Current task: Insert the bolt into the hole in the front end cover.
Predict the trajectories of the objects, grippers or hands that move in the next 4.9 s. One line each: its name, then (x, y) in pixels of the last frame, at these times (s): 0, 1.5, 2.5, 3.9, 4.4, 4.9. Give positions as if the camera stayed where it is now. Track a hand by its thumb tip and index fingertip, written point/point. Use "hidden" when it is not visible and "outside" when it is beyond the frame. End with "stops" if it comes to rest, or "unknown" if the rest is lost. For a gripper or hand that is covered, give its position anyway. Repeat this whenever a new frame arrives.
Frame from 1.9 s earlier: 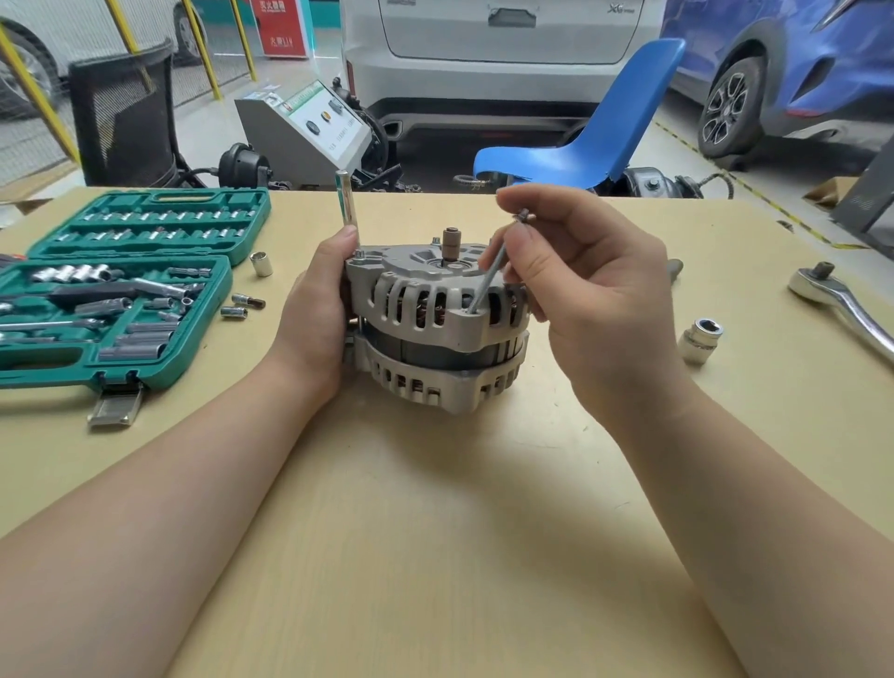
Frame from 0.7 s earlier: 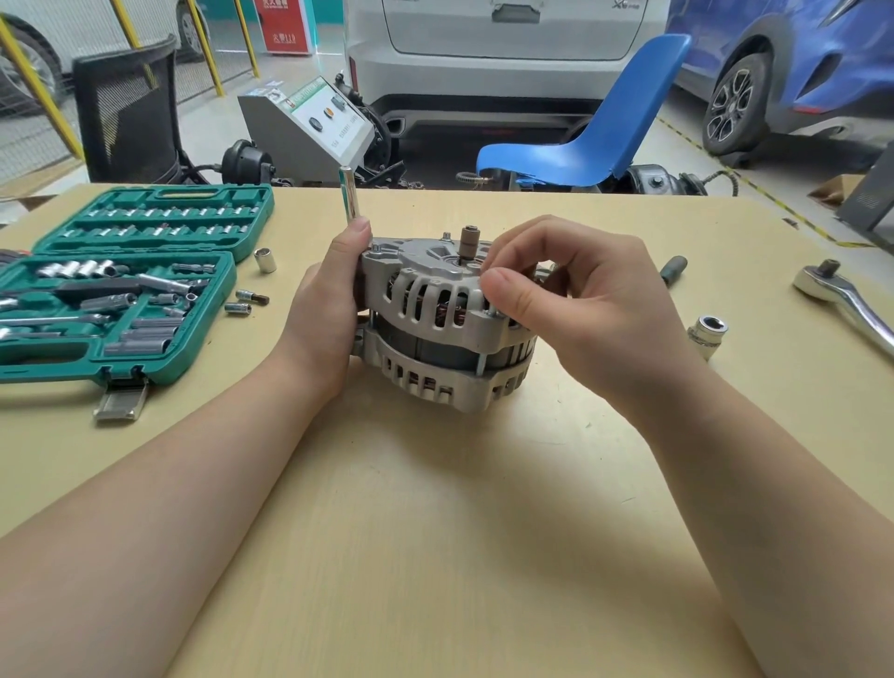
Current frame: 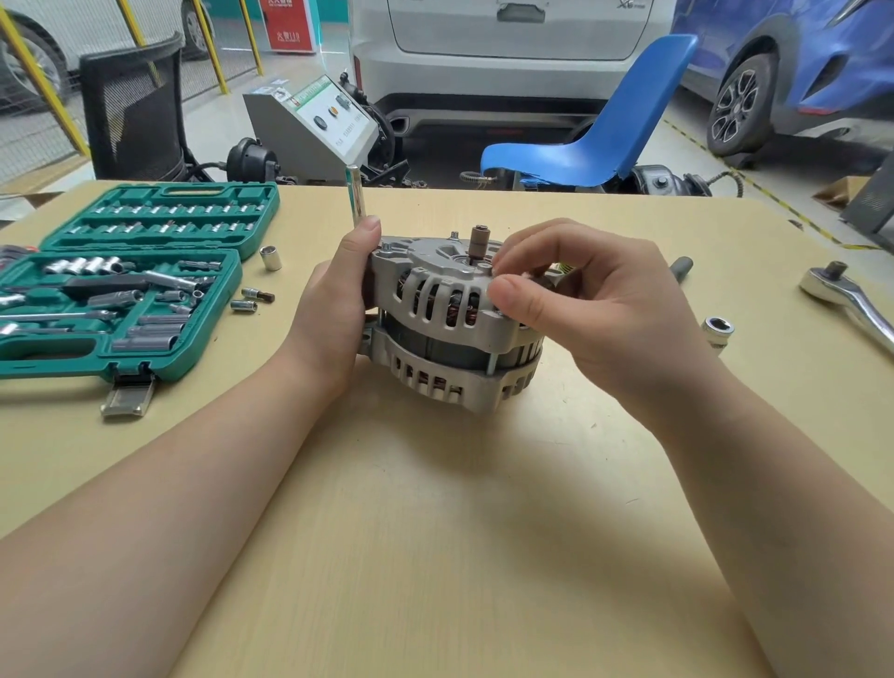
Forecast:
gray alternator: (455, 322) (453, 322) (441, 318) (458, 361) (488, 360) (500, 357)
long silver bolt: (499, 324) (495, 332) (458, 326) (389, 472) (416, 470) (429, 462)
long silver bolt: hidden hidden (599, 326) hidden hidden (596, 280)
left hand: (373, 214)/(421, 256) (372, 216)/(420, 256) (364, 242)/(404, 265) (389, 260)/(419, 295) (429, 231)/(469, 274) (472, 258)/(490, 280)
right hand: (502, 281)/(497, 282) (495, 290)/(490, 291) (628, 267)/(609, 259) (568, 252)/(576, 251) (547, 277)/(554, 287) (575, 254)/(582, 268)

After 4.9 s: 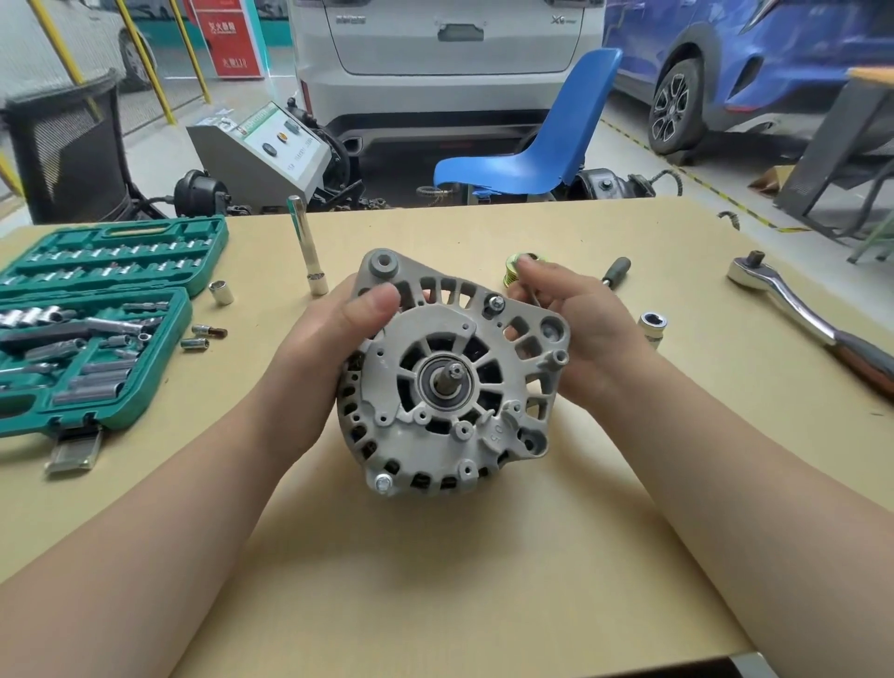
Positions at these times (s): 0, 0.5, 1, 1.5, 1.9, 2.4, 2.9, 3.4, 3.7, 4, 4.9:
gray alternator: (447, 372) (455, 366) (410, 336) (403, 334) (400, 332) (394, 332) (395, 331) (396, 332) (400, 332) (407, 332) (408, 335)
long silver bolt: (383, 482) (394, 469) (321, 414) (324, 413) (323, 415) (319, 411) (320, 411) (322, 410) (326, 410) (338, 407) (346, 406)
long silver bolt: (531, 291) (543, 289) (515, 284) (545, 250) (511, 255) (466, 367) (482, 403) (466, 405) (464, 405) hidden hidden
left hand: (401, 284)/(431, 300) (421, 312)/(434, 318) (376, 271)/(379, 305) (339, 281)/(385, 281) (337, 288)/(385, 285) (336, 287)/(384, 288) (339, 287)/(381, 292) (339, 290)/(381, 288) (342, 287)/(380, 291) (349, 286)/(374, 296) (336, 275)/(361, 303)
right hand: (511, 267)/(519, 280) (521, 258)/(528, 266) (495, 235)/(500, 238) (504, 262)/(509, 219) (480, 286)/(475, 228) (459, 370)/(449, 348) (478, 405)/(460, 397) (479, 403)/(456, 395) (477, 394)/(486, 404) (487, 385)/(506, 397) (473, 384)/(514, 409)

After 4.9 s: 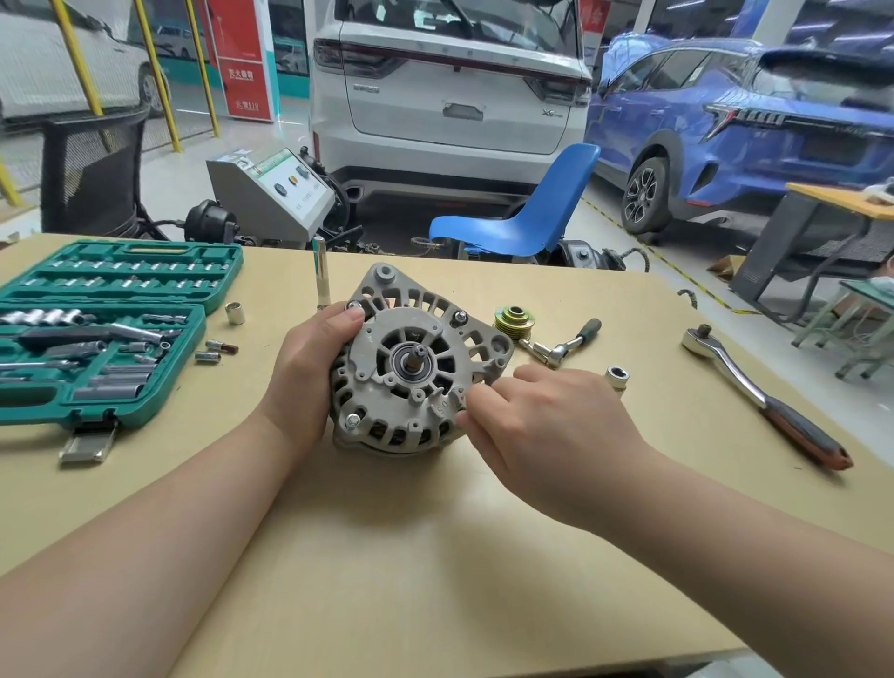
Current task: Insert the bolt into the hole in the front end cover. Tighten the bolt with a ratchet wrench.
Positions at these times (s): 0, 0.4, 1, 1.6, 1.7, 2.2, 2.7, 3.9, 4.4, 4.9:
small ratchet wrench with dark green handle: (576, 343) (576, 343) (576, 343) (556, 350) (557, 345) (546, 317) (492, 299) (533, 349) (486, 294) (503, 321)
left hand: (363, 306)/(373, 333) (349, 306)/(373, 324) (346, 305)/(370, 328) (349, 304)/(376, 319) (349, 305)/(378, 319) (349, 306)/(376, 321) (349, 300)/(374, 322) (472, 318)/(470, 307) (472, 319)/(477, 304) (471, 315)/(465, 307)
right hand: (469, 407)/(502, 430) (482, 415)/(506, 422) (479, 376)/(520, 404) (550, 360)/(545, 345) (550, 350)/(545, 339) (573, 267)/(550, 283) (480, 303)/(490, 315) (446, 300)/(481, 289) (489, 306)/(455, 284) unknown

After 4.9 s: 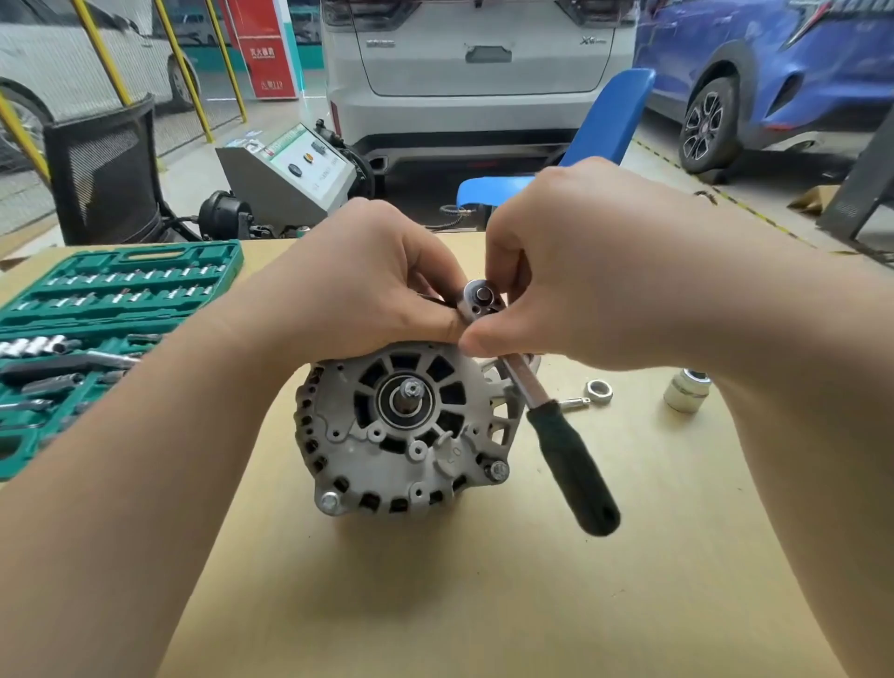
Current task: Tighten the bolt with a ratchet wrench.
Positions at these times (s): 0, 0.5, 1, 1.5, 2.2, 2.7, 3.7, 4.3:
small ratchet wrench with dark green handle: (529, 343) (560, 392) (593, 363) (614, 384) (485, 293) (481, 296) (585, 375) (480, 295)

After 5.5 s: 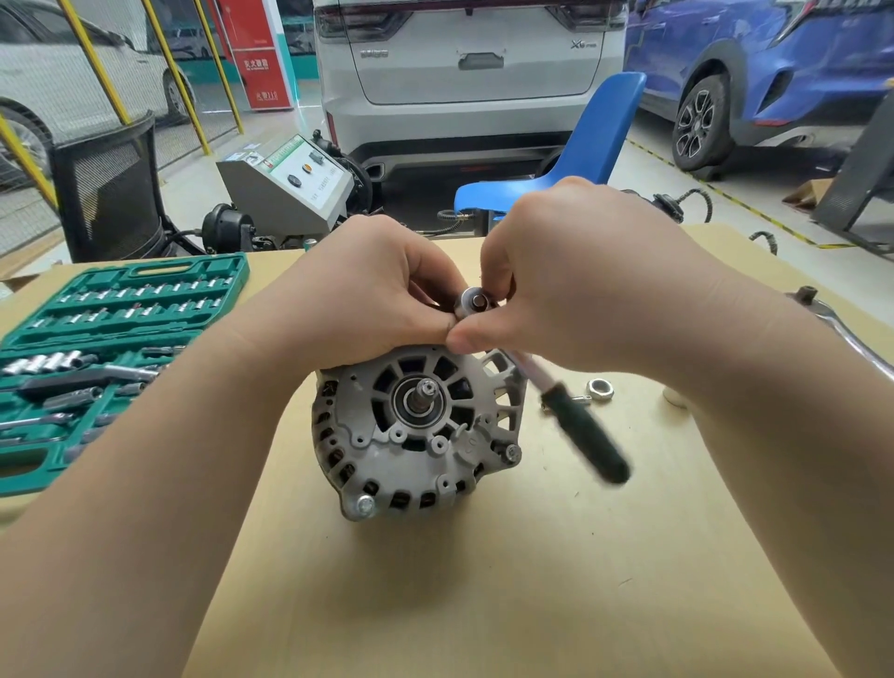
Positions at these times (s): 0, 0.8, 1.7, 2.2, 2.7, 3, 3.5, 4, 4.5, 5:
long silver bolt: (366, 505) (367, 502) (371, 506) (372, 507) (369, 506) (369, 505) (368, 503) (367, 505) (381, 494) (360, 508)
small ratchet wrench with dark green handle: (548, 389) (486, 299) (510, 403) (485, 299) (477, 297) (551, 385) (593, 384) (551, 382) (562, 381) (470, 300)
left hand: (470, 331)/(471, 322) (486, 329)/(479, 320) (471, 324)/(466, 324) (485, 326)/(483, 314) stops
right hand: (443, 325)/(501, 299) (473, 307)/(471, 288) (418, 325)/(512, 306) (481, 305)/(468, 289) (463, 298)/(490, 292) (458, 314)/(514, 308) (462, 327)/(509, 307) (453, 319)/(505, 307) (458, 308)/(500, 301) (457, 318)/(471, 310)

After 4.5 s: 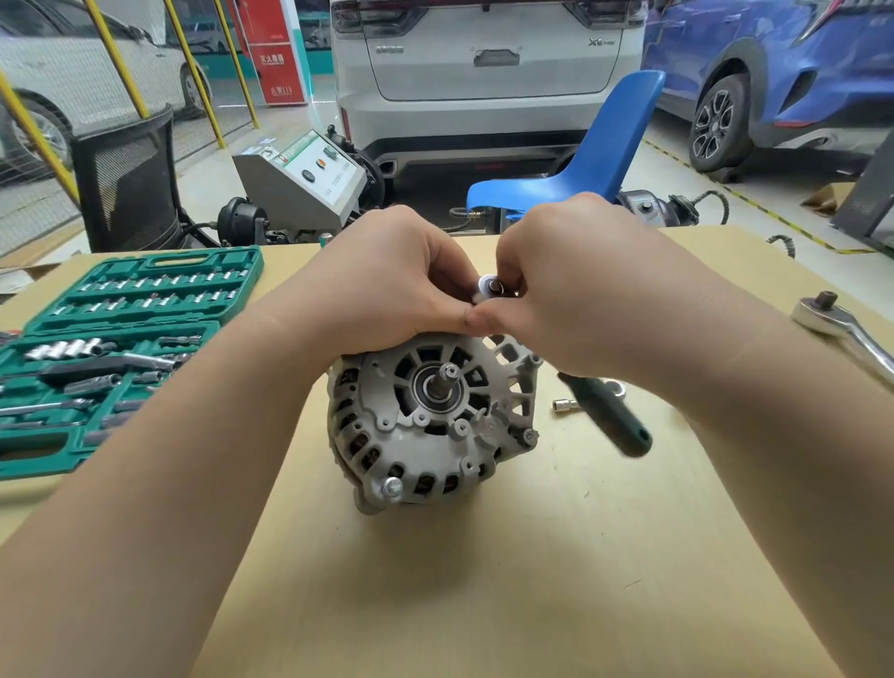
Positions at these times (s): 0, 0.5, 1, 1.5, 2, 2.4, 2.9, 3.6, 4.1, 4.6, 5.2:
gray alternator: (433, 403) (419, 416) (360, 443) (346, 448) (348, 480) (367, 472) (423, 408) (421, 390) (420, 393) (432, 401) (438, 404)
long silver bolt: (393, 488) (372, 501) (352, 581) (446, 536) (488, 496) (499, 467) (540, 417) (523, 392) (527, 391) (537, 391) (545, 401)
long silver bolt: (528, 438) (517, 450) (479, 449) (461, 394) (412, 382) hidden hidden hidden hidden hidden hidden
small ratchet wrench with dark green handle: (576, 380) (485, 298) (410, 305) (446, 201) (444, 308) (544, 413) (585, 373) (557, 393) (559, 393) (556, 388) (578, 377)
left hand: (502, 318)/(487, 309) (499, 324)/(480, 320) (347, 306)/(365, 304) (308, 395)/(351, 350) (285, 675)/(298, 406) (340, 636)/(322, 420) (391, 514)/(389, 361) (372, 456)/(364, 297) (397, 439)/(390, 311) (412, 445)/(388, 314) (404, 444)/(394, 306)
right hand: (473, 305)/(515, 299) (472, 316)/(485, 307) (395, 315)/(424, 313) (428, 209)/(448, 215) (416, 333)/(451, 335) (369, 381)/(399, 373) (427, 334)/(461, 343) (438, 308)/(465, 326) (436, 311)/(466, 327) (435, 310)/(453, 325) (442, 319)/(469, 334)

